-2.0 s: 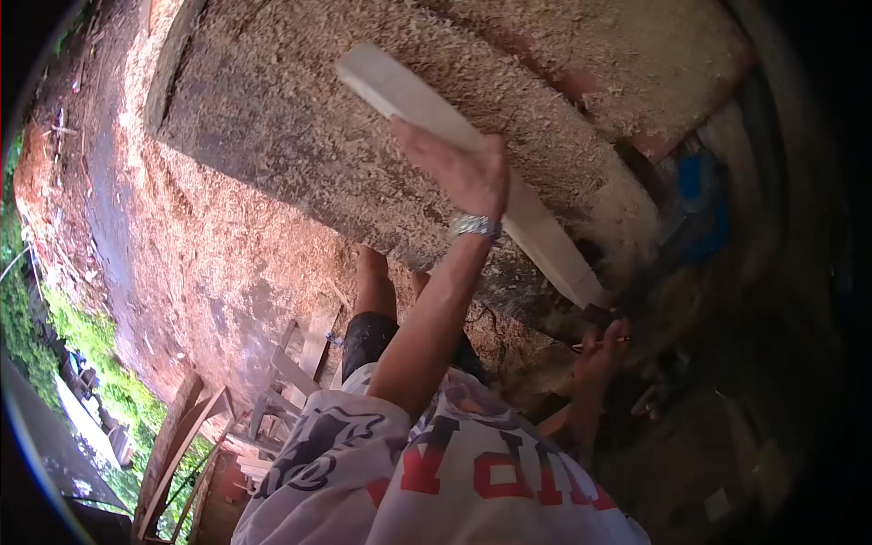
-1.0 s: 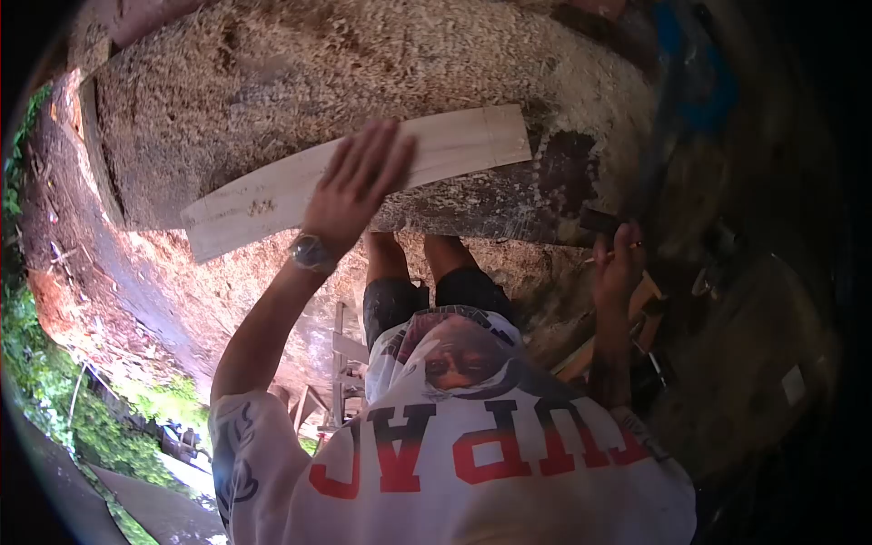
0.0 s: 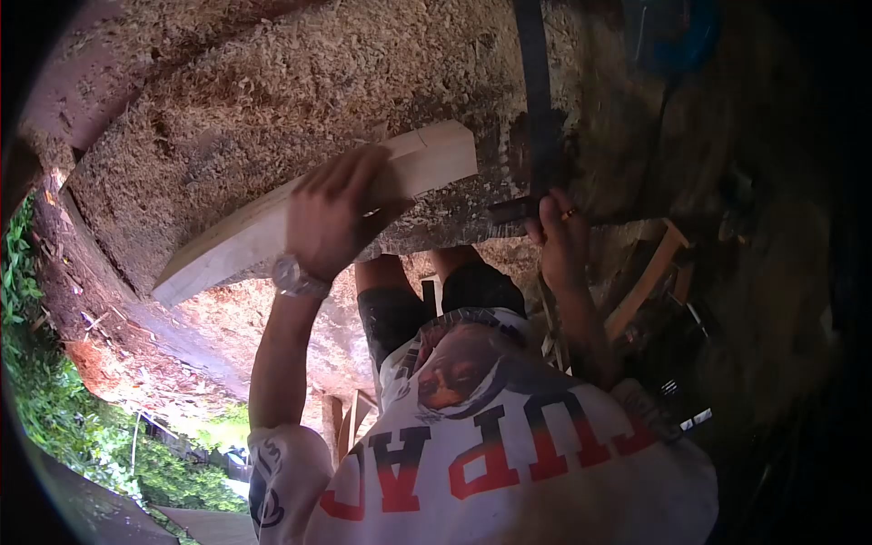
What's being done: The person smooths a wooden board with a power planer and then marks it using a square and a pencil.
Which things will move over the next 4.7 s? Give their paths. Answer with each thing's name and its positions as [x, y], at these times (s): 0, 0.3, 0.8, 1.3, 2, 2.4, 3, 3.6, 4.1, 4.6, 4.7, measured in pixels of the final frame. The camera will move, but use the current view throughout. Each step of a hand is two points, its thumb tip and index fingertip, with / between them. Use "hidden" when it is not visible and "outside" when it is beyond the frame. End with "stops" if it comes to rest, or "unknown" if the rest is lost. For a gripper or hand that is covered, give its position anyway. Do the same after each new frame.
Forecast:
metal try square: [541, 112] [393, 110] [394, 104] [389, 112] [406, 184] [424, 184] [426, 177] stops
orange pencil: [568, 213] [473, 219] [460, 213] [464, 209] [492, 207] [511, 206] [472, 199] [466, 201] stops
left hand: [404, 200]/[388, 151] [372, 193]/[357, 154] [404, 227]/[420, 170] [394, 223]/[424, 187] [356, 140]/[366, 134] [367, 144]/[383, 128] [373, 150]/[389, 128] stops
right hand: [546, 197]/[534, 197] [449, 207]/[439, 210] [434, 194]/[424, 212] [435, 192]/[425, 205] [457, 244]/[465, 216] [563, 196]/[490, 182] [457, 190]/[456, 165] [451, 190]/[448, 163] stops

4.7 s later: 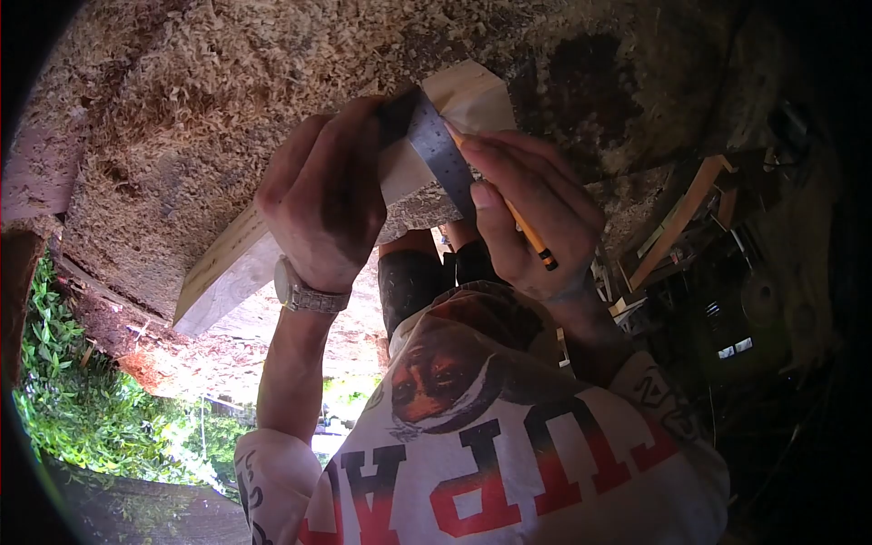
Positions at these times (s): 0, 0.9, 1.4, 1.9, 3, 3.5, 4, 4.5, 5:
pale wooden board: [335, 195] [335, 195] [335, 195] [335, 195] [368, 244] [376, 190] [366, 180] [372, 170] [372, 170]
metal try square: [443, 159] [448, 168] [453, 176] [452, 172] [460, 258] [703, 176] [715, 203] [563, 339] [492, 152]
orange pencil: [505, 199] [522, 223] [540, 242] hidden hidden hidden hidden hidden hidden
left hand: [355, 134]/[371, 103] [358, 126]/[375, 100] [357, 129]/[376, 100] [370, 141]/[363, 89] [348, 284]/[327, 242] [511, 167]/[499, 88] [334, 249]/[302, 217] [541, 442]/[483, 314] [485, 236]/[514, 196]
right hand: [483, 180]/[473, 144] [504, 203]/[493, 172] [508, 213]/[496, 188] [490, 211]/[473, 235] [526, 280]/[529, 266] [692, 199]/[671, 202] [716, 222]/[691, 217] [596, 281]/[617, 281] [516, 241]/[489, 220]

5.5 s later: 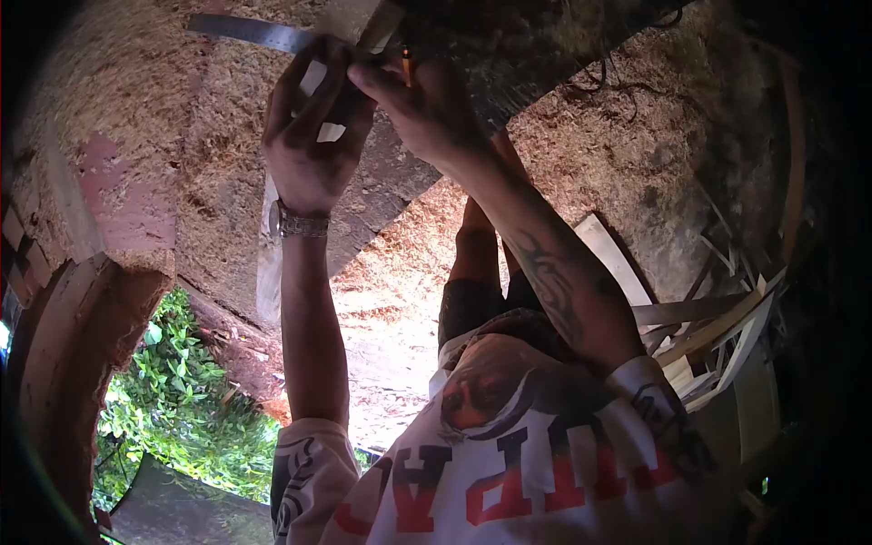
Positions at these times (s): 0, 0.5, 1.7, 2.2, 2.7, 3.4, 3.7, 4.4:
orange pencil: [407, 68] [410, 68] [420, 35] [402, 24] [419, 16] [408, 15] [394, 17] [354, 8]
right hand: [359, 70]/[358, 79] [364, 72]/[369, 87] [386, 28]/[378, 34] [365, 22]/[369, 34] [385, 8]/[375, 13] [368, 9]/[365, 17] [358, 18]/[373, 31] [316, 5]/[321, 11]

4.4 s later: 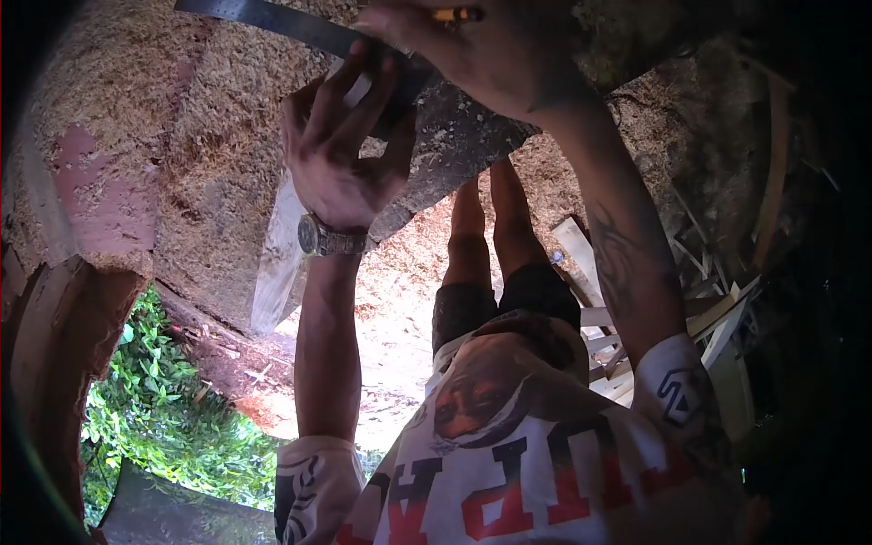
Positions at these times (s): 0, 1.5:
orange pencil: [425, 18] [459, 31]
right hand: [389, 6]/[379, 11] [402, 22]/[396, 27]

